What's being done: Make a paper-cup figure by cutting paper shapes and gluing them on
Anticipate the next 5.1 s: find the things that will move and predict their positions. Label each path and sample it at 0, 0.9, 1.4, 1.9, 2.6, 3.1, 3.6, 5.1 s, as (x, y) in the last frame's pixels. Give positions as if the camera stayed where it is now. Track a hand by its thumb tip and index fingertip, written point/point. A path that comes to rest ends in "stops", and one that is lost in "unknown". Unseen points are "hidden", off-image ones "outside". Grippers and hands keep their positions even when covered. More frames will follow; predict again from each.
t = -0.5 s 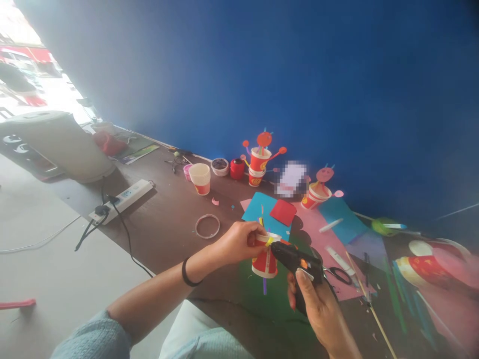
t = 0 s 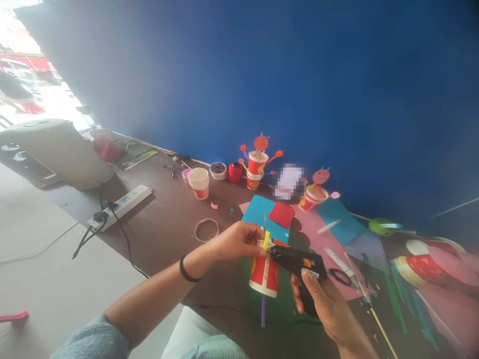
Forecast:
black hot glue gun: (302, 264) (309, 270) (309, 269) (208, 231) (207, 223) stops
red paper-cup figure with green face and straw arms: (266, 269) (269, 270) (242, 228) (169, 213) (293, 265) (363, 282) (355, 278) (325, 260)
left hand: (269, 257)/(264, 247) (271, 257)/(265, 250) (236, 224)/(234, 217) (144, 208)/(144, 197) (282, 252)/(283, 240) (342, 268)/(342, 255) (337, 262)/(336, 252) (311, 243)/(329, 237)
right hand: (303, 270)/(292, 286) (307, 277)/(296, 290) (303, 285)/(292, 285) (206, 245)/(208, 235) (317, 281)/(286, 243) (344, 294)/(339, 261) (331, 289)/(340, 258) (309, 270)/(316, 250)

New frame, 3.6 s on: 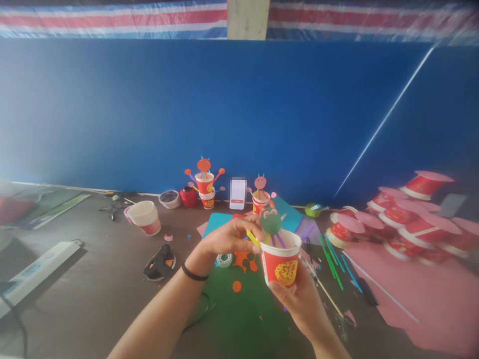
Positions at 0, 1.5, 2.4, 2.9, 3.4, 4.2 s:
red paper-cup figure with green face and straw arms: (281, 262) (265, 256) (261, 251) (261, 253) (260, 249) (259, 255)
left hand: (261, 254)/(263, 245) (247, 245)/(264, 234) (274, 265)/(272, 233) (277, 270)/(271, 233) (273, 266)/(268, 230) (273, 273)/(269, 233)
right hand: (269, 280)/(275, 250) (256, 271)/(260, 250) (275, 262)/(274, 261) (276, 260)/(275, 257) (273, 263)/(272, 260) (271, 263)/(278, 274)

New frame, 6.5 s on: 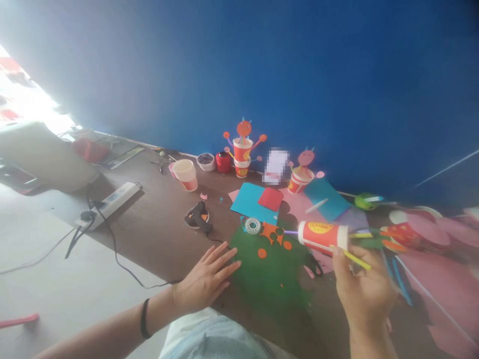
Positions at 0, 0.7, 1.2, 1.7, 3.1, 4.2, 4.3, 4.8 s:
black hot glue gun: (198, 214) (190, 214) (188, 208) stops
red paper-cup figure with green face and straw arms: (323, 236) (312, 240) (314, 242) (317, 241) (295, 249) (287, 249) (286, 249) (274, 251)
left hand: (224, 279)/(241, 264) (203, 271)/(208, 258) (161, 266)/(176, 261) (161, 244)/(170, 244) (310, 261)/(307, 227) (271, 235)/(291, 230) (269, 233)/(291, 229) (264, 224)/(294, 235)
right hand: (337, 247)/(341, 248) (327, 252)/(332, 251) (329, 252)/(333, 254) (329, 255)/(335, 255) (311, 253)/(310, 258) unknown

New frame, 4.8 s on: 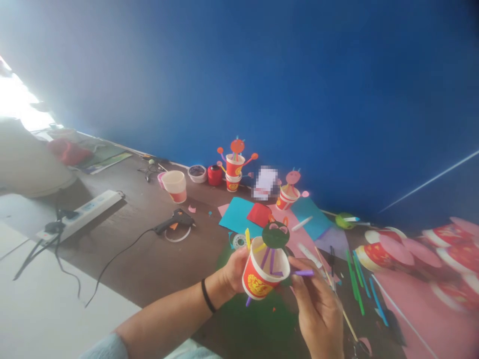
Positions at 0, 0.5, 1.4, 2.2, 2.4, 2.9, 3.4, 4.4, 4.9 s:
red paper-cup figure with green face and straw arms: (263, 273) (259, 277) (258, 276) (255, 266) (256, 268) (254, 275) (250, 269) (79, 266) hidden
left hand: (254, 244)/(282, 256) (256, 242)/(281, 260) (256, 242)/(282, 258) (258, 243)/(281, 262) (256, 241)/(279, 262) (246, 245)/(274, 264) (239, 248)/(266, 257) (4, 269)/(87, 226) unknown
right hand: (294, 278)/(289, 264) (294, 277)/(284, 267) (286, 285)/(279, 272) (283, 256)/(277, 254) (282, 259)/(280, 267) (289, 270)/(279, 263) (288, 265)/(280, 257) (138, 230)/(159, 226) (173, 243)/(174, 240)

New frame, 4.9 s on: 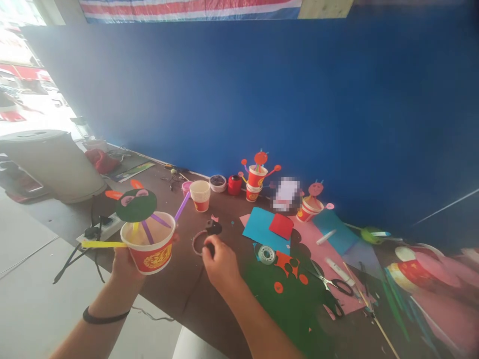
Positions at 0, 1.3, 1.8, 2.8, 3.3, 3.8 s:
black hot glue gun: (213, 233) (362, 296) (360, 292) (355, 289) stops
red paper-cup figure with green face and straw arms: hidden (281, 267) (278, 268) (279, 270) (271, 269) (274, 269)
right hand: (207, 250)/(206, 247) (346, 302)/(334, 307) (339, 296)/(333, 318) (360, 294)/(331, 310) (356, 297)/(333, 323) (351, 302)/(333, 330)

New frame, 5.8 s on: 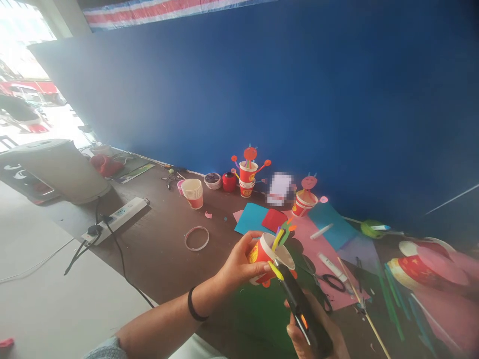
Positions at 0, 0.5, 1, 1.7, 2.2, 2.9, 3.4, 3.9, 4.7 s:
black hot glue gun: hidden hidden (308, 304) (305, 305) (303, 306) (288, 304) (288, 305) (324, 299) (307, 297)
red paper-cup figure with green face and straw arms: (266, 258) (266, 259) (264, 259) (264, 257) (263, 257) (261, 260) (258, 261) (252, 266) (249, 276)
left hand: (269, 268)/(266, 240) (270, 269)/(268, 241) (271, 267)/(266, 241) (271, 269)/(265, 240) (270, 266)/(265, 240) (271, 264)/(265, 243) (269, 264)/(263, 243) (240, 255)/(258, 241) (235, 272)/(254, 249)

